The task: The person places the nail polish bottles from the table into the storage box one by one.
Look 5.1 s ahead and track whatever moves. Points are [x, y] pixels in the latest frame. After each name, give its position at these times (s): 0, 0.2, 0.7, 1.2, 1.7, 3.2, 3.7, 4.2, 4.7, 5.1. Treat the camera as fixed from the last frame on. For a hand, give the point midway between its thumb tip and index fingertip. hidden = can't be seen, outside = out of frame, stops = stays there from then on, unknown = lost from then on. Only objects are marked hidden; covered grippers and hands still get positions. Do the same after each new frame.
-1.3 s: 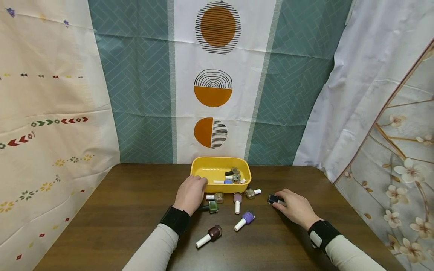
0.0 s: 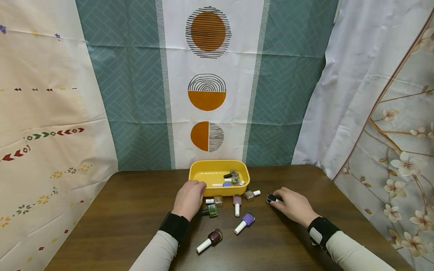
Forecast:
dark navy nail polish bottle with white cap: [273, 199] [269, 195] [256, 186] [248, 182] [240, 180] [233, 178] [232, 179] stops
right hand: [271, 202] [267, 198] [254, 189] [245, 185] [237, 182] [230, 181] [230, 182] [230, 183] [231, 185] [230, 180]

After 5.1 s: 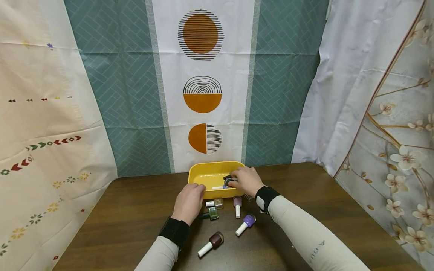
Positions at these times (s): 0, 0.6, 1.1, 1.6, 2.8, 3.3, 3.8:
right hand: [228, 181] [241, 179] [250, 187] [252, 194] [253, 199] stops

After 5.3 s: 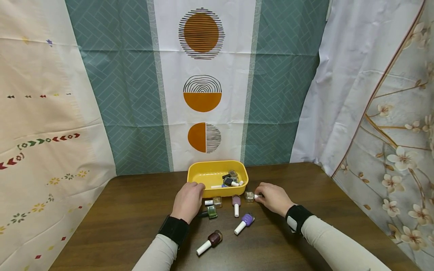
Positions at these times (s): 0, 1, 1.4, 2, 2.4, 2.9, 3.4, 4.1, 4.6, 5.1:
gold glitter nail polish bottle with white cap: [252, 196] [257, 196] [250, 193] [242, 184] [235, 175] stops
right hand: [254, 200] [259, 199] [252, 196] [243, 188] [239, 179] [237, 175] [236, 177] stops

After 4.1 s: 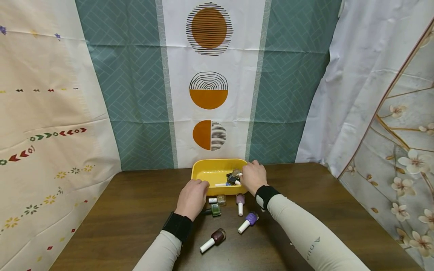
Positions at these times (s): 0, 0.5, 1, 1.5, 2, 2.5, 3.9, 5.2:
right hand: [241, 177] [241, 178] [241, 177] [238, 178] [236, 184] [237, 186] [246, 220] [247, 222]

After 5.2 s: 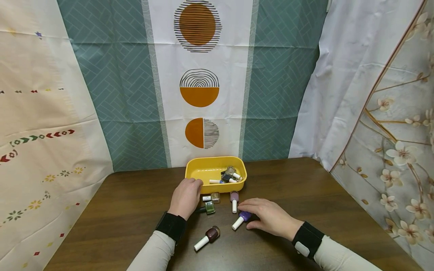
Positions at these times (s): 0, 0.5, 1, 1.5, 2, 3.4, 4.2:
purple nail polish bottle with white cap: [242, 218] [242, 218] [241, 218] [241, 218] [242, 218] [240, 215] [237, 197]
right hand: [240, 219] [241, 219] [241, 221] [241, 221] [241, 220] [240, 217] [237, 200]

